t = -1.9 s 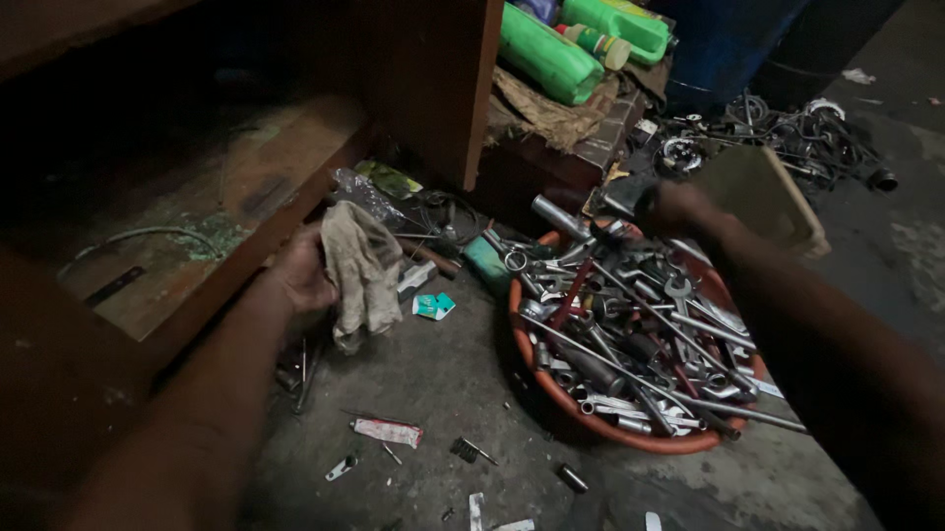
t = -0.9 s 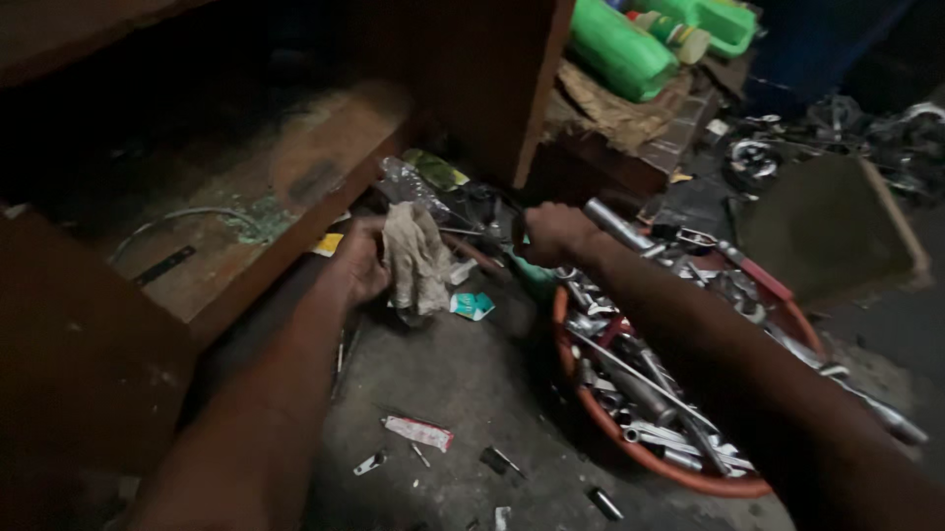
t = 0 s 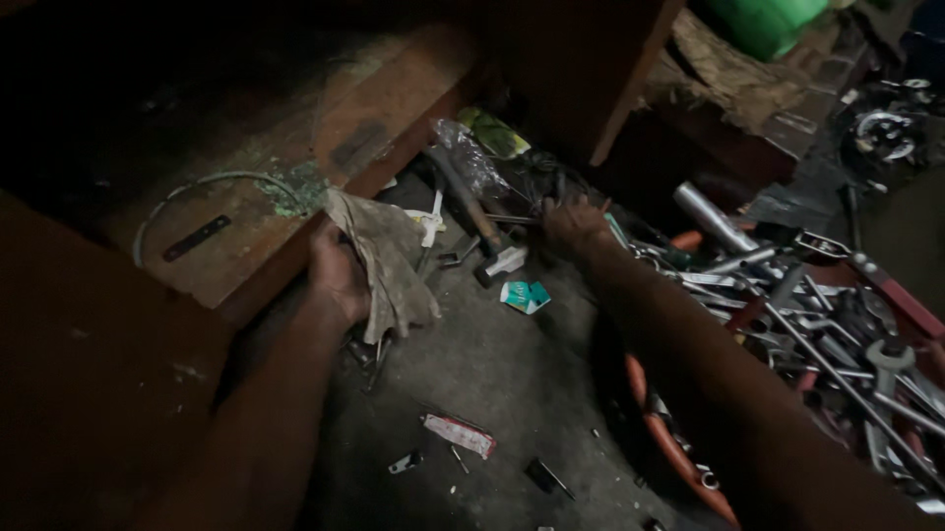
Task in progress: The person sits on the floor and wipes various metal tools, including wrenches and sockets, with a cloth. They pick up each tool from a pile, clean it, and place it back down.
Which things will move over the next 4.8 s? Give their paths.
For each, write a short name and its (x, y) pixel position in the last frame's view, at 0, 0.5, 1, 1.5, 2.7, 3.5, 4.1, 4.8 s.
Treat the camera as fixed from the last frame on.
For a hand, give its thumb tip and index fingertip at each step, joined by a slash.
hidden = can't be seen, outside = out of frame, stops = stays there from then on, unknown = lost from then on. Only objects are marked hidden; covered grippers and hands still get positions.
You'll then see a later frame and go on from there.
dirty beige cloth: (384, 263) (422, 248) (520, 242) (542, 289) (454, 261) (486, 223) (464, 245) (479, 255)
slim silver ring wrench: hidden hidden hidden hidden (535, 236) (519, 202) (527, 212) (519, 176)
left hand: (336, 206)/(399, 213) (382, 182)/(445, 204) (555, 187)/(569, 219) (563, 241)/(571, 259) (464, 212)/(485, 222) (446, 160)/(457, 153) (441, 183)/(456, 162) (466, 189)/(482, 190)
right hand: (549, 222)/(557, 216) (529, 238)/(549, 223) (564, 179)/(566, 170) (603, 202)/(613, 162) (607, 254)/(612, 245) (574, 242)/(580, 238) (583, 244)/(586, 238) (580, 205)/(600, 205)

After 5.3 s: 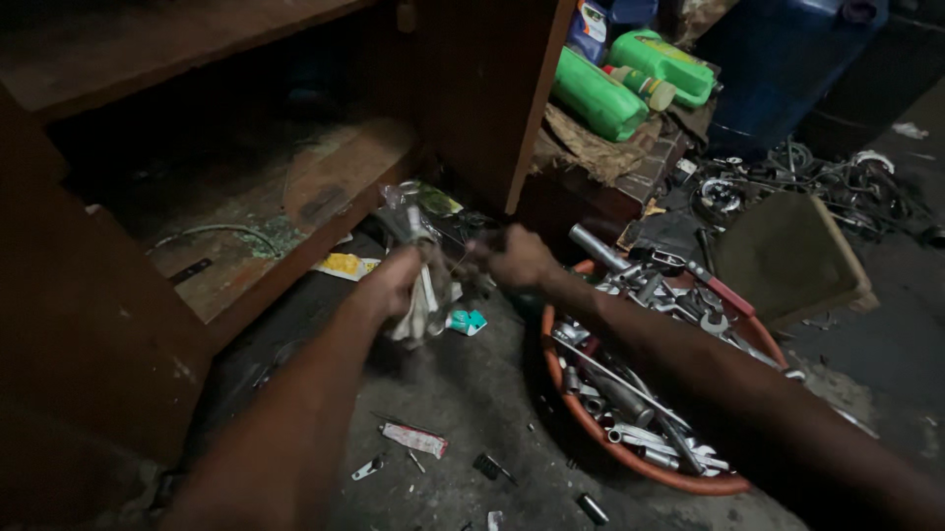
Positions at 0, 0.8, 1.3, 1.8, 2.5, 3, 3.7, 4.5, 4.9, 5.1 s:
dirty beige cloth: (424, 295) (421, 306) (408, 303) (391, 332) (409, 277) (429, 262) (379, 309) (375, 302) (387, 315) (425, 294)
slim silver ring wrench: (425, 270) (482, 230) (456, 226) (483, 272) (714, 293) hidden hidden hidden hidden hidden
steel-headed hammer with black grip: (397, 237) (397, 237) (397, 237) (397, 237) hidden hidden (414, 249) (408, 277) (417, 268) (396, 248)
left hand: (434, 250)/(445, 259) (417, 271)/(435, 266) (387, 254)/(394, 248) (415, 291)/(424, 271) (362, 214)/(404, 216) (409, 231)/(426, 226) (346, 259)/(385, 264) (344, 251)/(382, 262) (361, 251)/(398, 263) (415, 241)/(432, 252)
right hand: (470, 246)/(484, 262) (524, 174)/(518, 182) (500, 192)/(492, 201) (537, 261)/(520, 261) (715, 307)/(703, 302) (566, 264)/(573, 256) (453, 300)/(428, 268) (439, 333)/(445, 312) (438, 314)/(423, 258) (441, 300)/(436, 283)

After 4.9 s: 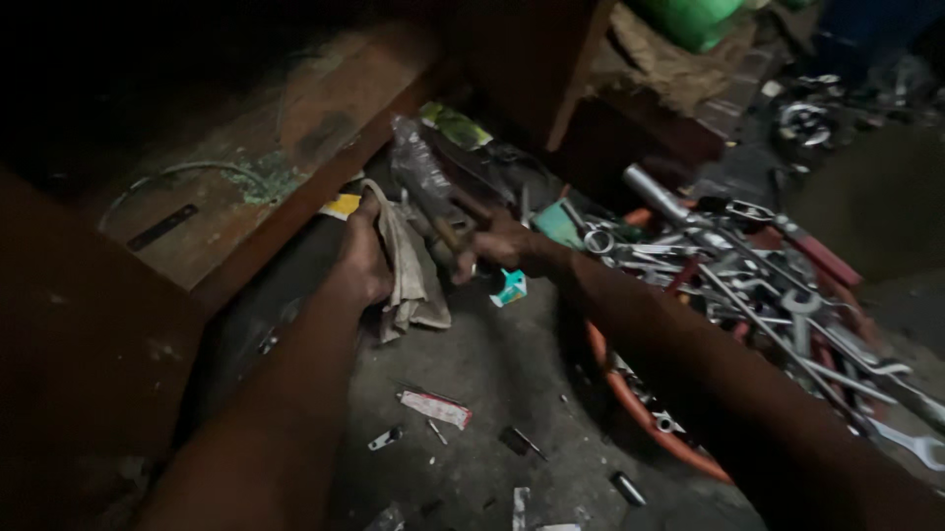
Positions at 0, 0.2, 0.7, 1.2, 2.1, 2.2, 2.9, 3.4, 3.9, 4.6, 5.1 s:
dirty beige cloth: (406, 268) (450, 244) (480, 266) (538, 260) (511, 261) (507, 275) (510, 250) (538, 115) (582, 209) (504, 289) (519, 250)
steel-headed hammer with black grip: (442, 226) (413, 194) (489, 225) (546, 293) (523, 297) (524, 292) (519, 296) (523, 299) (503, 297) (461, 221) (458, 207)
left hand: (374, 193)/(419, 207) (438, 181)/(459, 194) (512, 226)/(515, 227) (549, 264)/(545, 234) (576, 195)/(542, 193) (574, 203)/(554, 195) (556, 165)/(553, 188) (541, 278)/(527, 252) (527, 232)/(515, 235) (425, 110)/(445, 131) (422, 96)/(417, 139)
right hand: (465, 273)/(449, 202) (469, 256)/(463, 233) (538, 265)/(544, 250) (557, 296)/(556, 260) (530, 263)/(542, 231) (523, 276)/(528, 242) (534, 226)/(537, 206) (566, 92)/(557, 113) (599, 181)/(579, 193) (524, 299)/(502, 266) (535, 247)/(525, 225)

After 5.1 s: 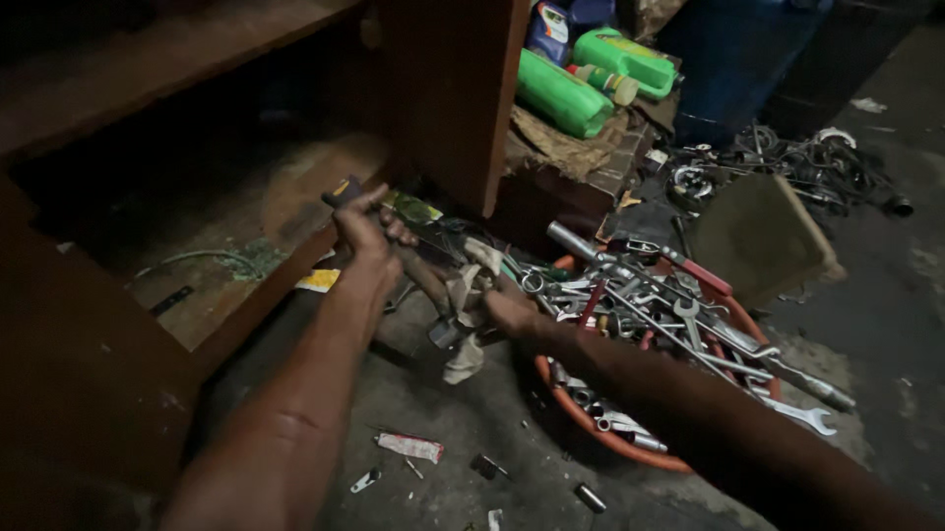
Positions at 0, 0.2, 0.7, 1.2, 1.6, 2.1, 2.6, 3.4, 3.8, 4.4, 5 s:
dirty beige cloth: (471, 302) (486, 279) (494, 232) (455, 258) (479, 274) (457, 256) (457, 287) (403, 246) (436, 247) (448, 261) (478, 239)
steel-headed hammer with black grip: (412, 265) (421, 259) (415, 244) (385, 243) (380, 249) (388, 256) (410, 239) (357, 246) (387, 236) (387, 228) (380, 210)
left hand: (379, 189)/(377, 220) (376, 187)/(381, 217) (404, 206)/(409, 224) (400, 203)/(399, 231) (372, 206)/(374, 235) (403, 218)/(411, 229) (428, 234)/(440, 236) (377, 226)/(383, 222) (408, 223)/(419, 226) (396, 215)/(401, 225) (393, 190)/(403, 205)
right hand: (482, 298)/(474, 282) (471, 276)/(490, 272) (488, 250)/(485, 260) (453, 258)/(462, 253) (467, 261)/(458, 275) (447, 252)/(450, 249) (474, 265)/(480, 227) (415, 270)/(421, 258) (431, 270)/(435, 288) (439, 290)/(443, 279) (497, 225)/(485, 252)

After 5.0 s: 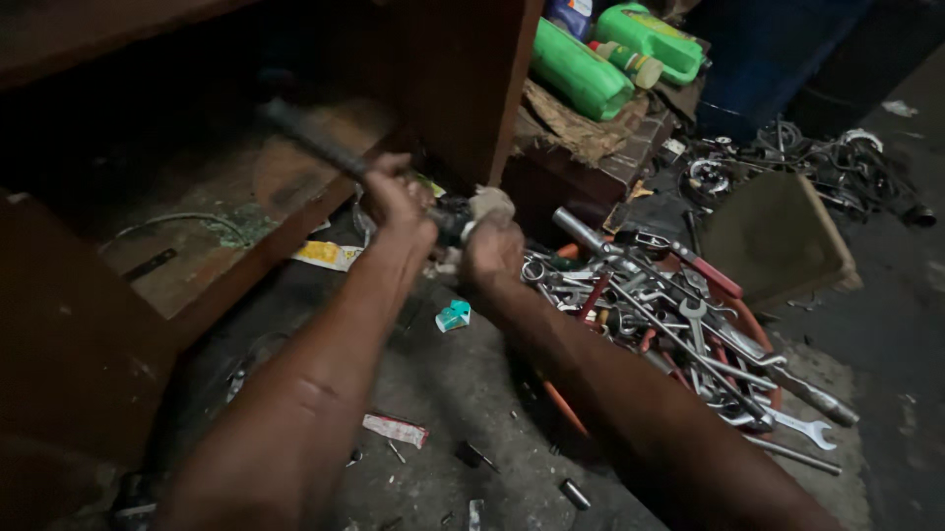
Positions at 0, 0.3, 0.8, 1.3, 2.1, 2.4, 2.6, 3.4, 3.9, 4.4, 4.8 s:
dirty beige cloth: (481, 218) (461, 211) (431, 209) (467, 224) (586, 238) (662, 231) (736, 293) (687, 288) (517, 287) (492, 273) (470, 290)
steel-headed hammer with black grip: (378, 180) (363, 201) (353, 200) (412, 201) (558, 172) (647, 186) (706, 250) (681, 299) (651, 288) stops
left hand: (393, 160)/(403, 176) (366, 165)/(368, 194) (371, 173)/(370, 197) (430, 174)/(417, 201) (561, 135)/(582, 157) (646, 162)/(627, 185) (548, 191)/(546, 204) (419, 237)/(412, 247) (393, 268)/(389, 258) (402, 282)/(392, 270) (402, 279)/(391, 270)
right hand: (502, 205)/(487, 232) (484, 229)/(485, 218) (453, 208)/(449, 222) (482, 224)/(467, 225) (577, 235)/(588, 221) (644, 239)/(657, 226) (711, 278)/(711, 263) (661, 264)/(664, 248) (506, 279)/(508, 254) (485, 263)/(493, 256) (465, 268)/(472, 265)

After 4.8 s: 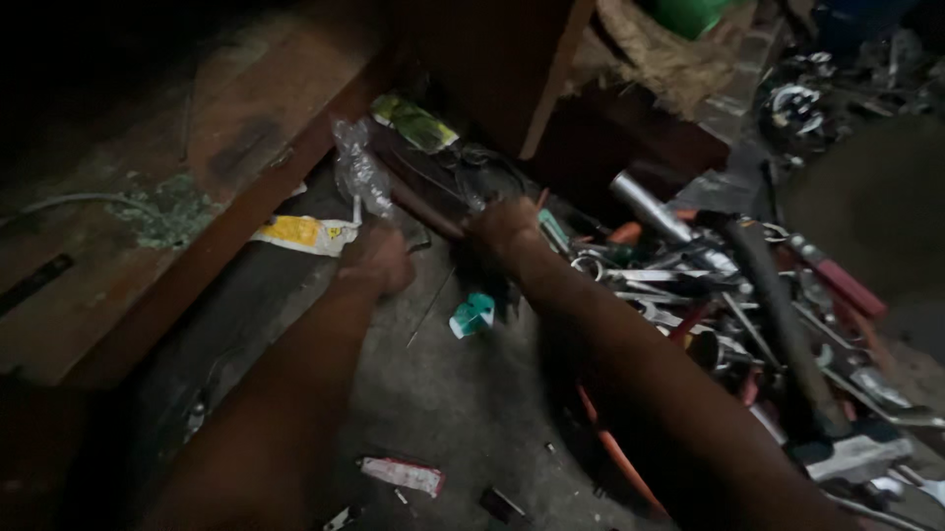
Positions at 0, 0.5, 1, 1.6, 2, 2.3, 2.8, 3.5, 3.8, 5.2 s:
dirty beige cloth: (495, 270) (520, 294) (497, 270) (499, 286) (512, 377) (523, 421) (496, 266) (542, 240) (579, 240) (675, 356)
large silver open-end wrench: hidden hidden hidden hidden (473, 321) (476, 341) (485, 298) (494, 330) (520, 293) (451, 328)
small dark ring spanner: (412, 248) (408, 251) (404, 255) (411, 335) (416, 408) (423, 442) stops
dark metal pliers: hidden hidden hidden hidden (478, 412) (486, 493) stops
left hand: (408, 266)/(393, 250) (433, 275)/(428, 268) (391, 281)/(388, 272) (384, 291)/(373, 302) (421, 381)/(406, 387) (475, 313)/(475, 321) (482, 279)/(473, 270) (498, 314)/(503, 311) (499, 313)/(517, 307) (441, 314)/(460, 325)
right hand: (488, 243)/(496, 237) (512, 241)/(521, 233) (497, 221)/(502, 218) (496, 262)/(497, 261) (507, 352)/(504, 348) (507, 365)/(494, 361) (500, 280)/(490, 228) (536, 256)/(542, 207) (593, 171)/(583, 173) (610, 324)/(600, 316)

